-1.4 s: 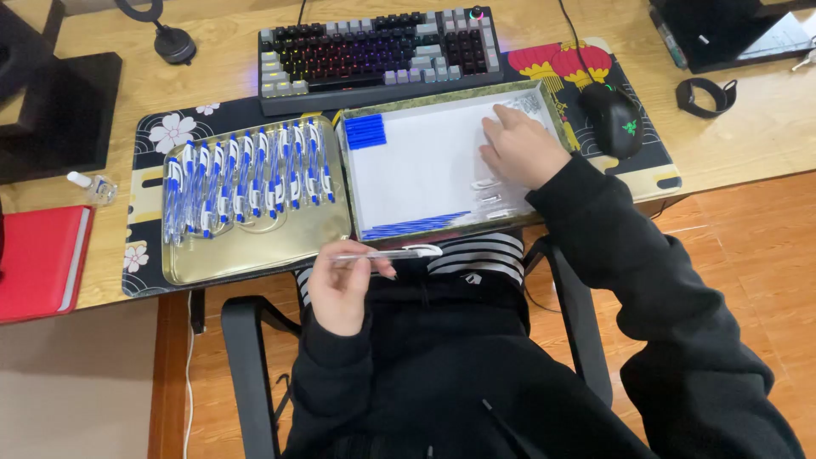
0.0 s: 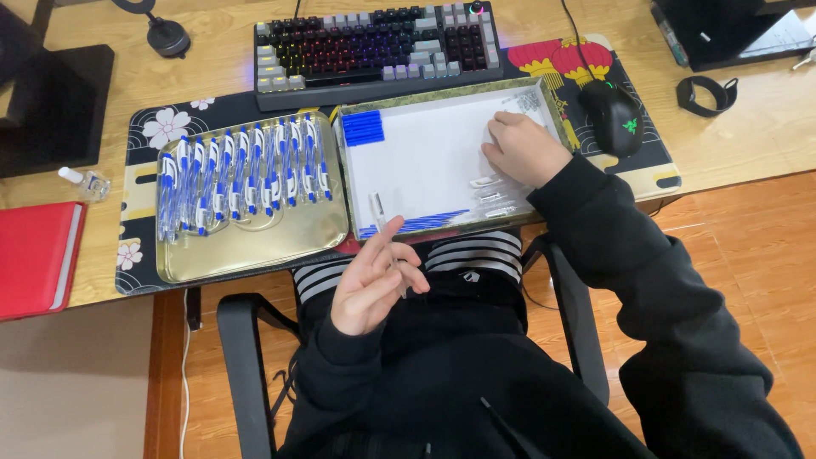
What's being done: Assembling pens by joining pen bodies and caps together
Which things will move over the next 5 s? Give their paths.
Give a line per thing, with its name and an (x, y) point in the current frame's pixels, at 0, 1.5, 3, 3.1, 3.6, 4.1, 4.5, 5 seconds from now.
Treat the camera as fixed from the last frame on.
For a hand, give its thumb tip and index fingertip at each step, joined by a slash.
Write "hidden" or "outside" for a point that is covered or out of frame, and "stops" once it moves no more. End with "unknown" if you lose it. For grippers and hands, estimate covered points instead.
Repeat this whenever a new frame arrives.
clear pen barrel with white clip: (389, 245) (405, 257) (399, 255) (396, 254) (395, 256) (390, 250) (383, 248) (384, 256)
thin blue ink refill: hidden hidden hidden hidden (410, 220) (403, 199) (397, 177) (418, 211)
left hand: (396, 276)/(397, 223) (417, 262)/(409, 237) (413, 254)/(410, 233) (410, 254)/(406, 232) (411, 256)/(407, 234) (404, 251)/(398, 225) (390, 247)/(388, 227) (394, 247)/(397, 240)
right hand: (484, 146)/(490, 130) (423, 242)/(409, 241) (418, 245)/(409, 236) (420, 213)/(416, 207) (431, 221)/(433, 218) (427, 204)/(426, 200) (428, 185)/(399, 179) (410, 224)/(401, 221)

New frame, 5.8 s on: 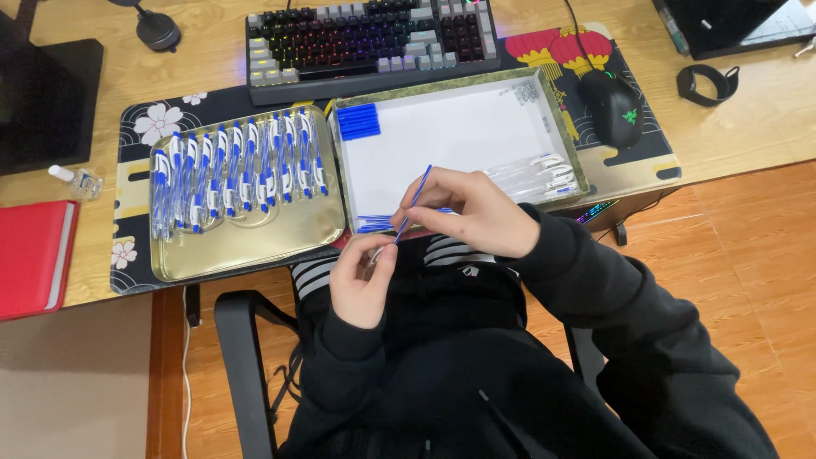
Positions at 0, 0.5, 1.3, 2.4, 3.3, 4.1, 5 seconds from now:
thin blue ink refill: (412, 204) (390, 227) hidden hidden hidden hidden hidden
blue pen push cap: hidden hidden (359, 135) (370, 147) (387, 179) (377, 209) (389, 226)
left hand: (393, 244)/(394, 237) (387, 243)/(378, 225) (389, 246)/(382, 228) (398, 246)/(401, 238) (395, 244)/(401, 236) (402, 247)/(404, 238) (382, 241)/(378, 230)
right hand: (404, 220)/(397, 210) (404, 225)/(377, 210) (395, 161)/(375, 131) (391, 151)/(390, 141) (392, 176)/(392, 177) (378, 206)/(375, 206) (382, 230)/(387, 230)

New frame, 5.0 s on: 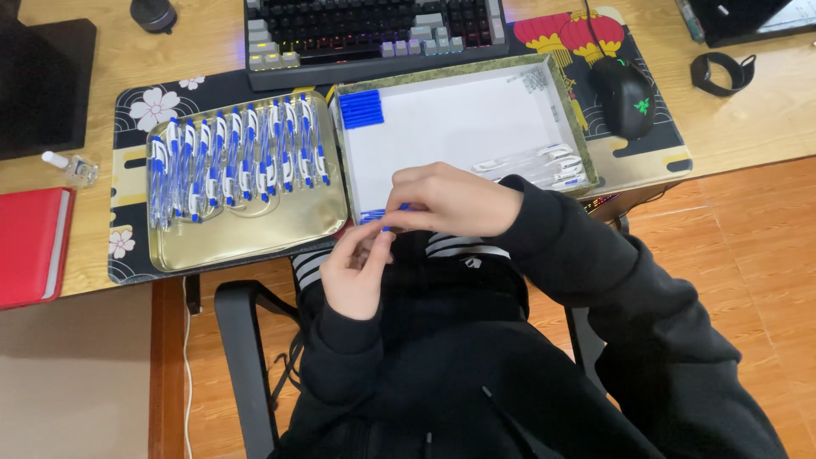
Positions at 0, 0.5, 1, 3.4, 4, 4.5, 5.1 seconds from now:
clear pen barrel with white clip: (375, 247) (373, 242) (378, 248) (144, 172) (188, 192) (186, 173) (188, 189)
blue pen push cap: (395, 218) (392, 218) (390, 229) (133, 185) hidden hidden hidden
left hand: (388, 233)/(383, 221) (385, 232)/(381, 223) (391, 236)/(389, 228) (147, 179)/(131, 176) (199, 197)/(193, 178) (210, 192)/(207, 187) (326, 209)/(319, 188)

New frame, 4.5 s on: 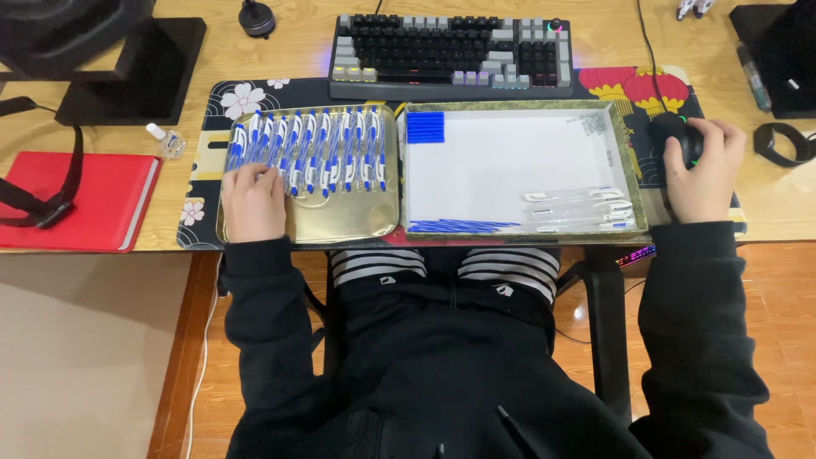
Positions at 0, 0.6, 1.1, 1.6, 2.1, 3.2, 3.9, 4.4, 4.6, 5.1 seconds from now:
clear pen barrel with white clip: (566, 195) (566, 195) (565, 199) (569, 190) (464, 238) (458, 225) (459, 247) (453, 246) (454, 248) (444, 241)
left hand: (277, 177)/(275, 172) (382, 207)/(378, 187) (437, 249)/(442, 234) (440, 249)/(446, 238) (447, 253)/(449, 231) (447, 253)/(453, 226) (455, 262)/(469, 231) (447, 256)/(464, 224) (447, 256)/(466, 226) (441, 250)/(452, 220)
right hand: (675, 141)/(690, 121) (622, 159)/(613, 161) (546, 203)/(544, 191) (546, 195)/(541, 184) (479, 244)/(464, 226) (581, 145)/(577, 146) (514, 193)/(500, 182) (485, 225)/(473, 221) (486, 228)/(474, 223) (469, 211)/(462, 204)

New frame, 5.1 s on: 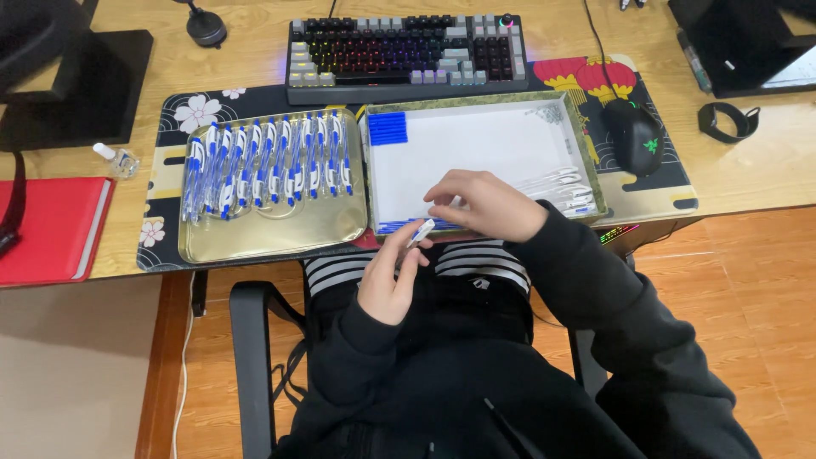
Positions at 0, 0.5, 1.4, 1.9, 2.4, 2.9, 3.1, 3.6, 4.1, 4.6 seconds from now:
clear pen barrel with white clip: (414, 241) (411, 241) (401, 248) (393, 256) (393, 254) (389, 256) (391, 258) (388, 256) (385, 255) (392, 257)
thin blue ink refill: hidden hidden (427, 174) (435, 205) (423, 227) hidden hidden hidden hidden hidden
blue pen push cap: hidden hidden hidden hidden (386, 141) (386, 141) (383, 141) (392, 159) (405, 204) (410, 235)
left hand: (411, 250)/(419, 219) (408, 249)/(418, 219) (412, 246)/(413, 222) (412, 246)/(412, 239) stops
right hand: (435, 209)/(429, 203) (431, 221)/(425, 219) (432, 195)/(419, 123) (439, 206)/(453, 162) (423, 223)/(412, 202) (399, 183)/(384, 150) (395, 179)/(382, 145) (410, 163)/(402, 158) (411, 206)/(394, 194) (416, 237)/(409, 225)

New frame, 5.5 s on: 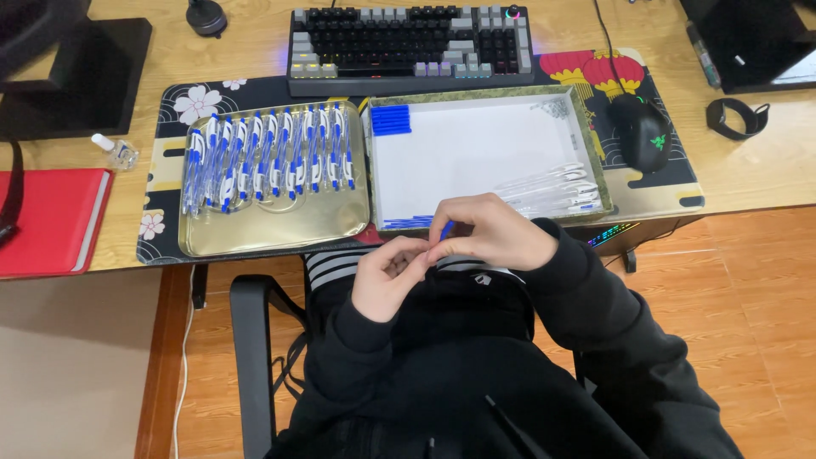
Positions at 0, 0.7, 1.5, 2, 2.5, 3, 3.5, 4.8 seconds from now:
clear pen barrel with white clip: (408, 261) (404, 255) (392, 278) (385, 279) (385, 277) (388, 281) (387, 280) (260, 237)
blue pen push cap: (445, 232) (423, 240) (366, 246) (349, 246) (351, 244) (357, 248) (353, 243) (193, 208)
black computer mouse: (640, 133) (640, 133) (622, 122) (614, 120) stops
left hand: (429, 256)/(432, 246) (417, 248)/(418, 236) (367, 236)/(370, 273) (351, 231)/(359, 272) (353, 226)/(361, 269) (363, 229)/(363, 267) (354, 224)/(362, 268) (213, 214)/(232, 189)
right hand: (424, 261)/(430, 248) (438, 237)/(423, 220) (615, 125)/(626, 96) (609, 125)/(618, 101) (607, 127)/(614, 103) (607, 127)/(616, 100) stops

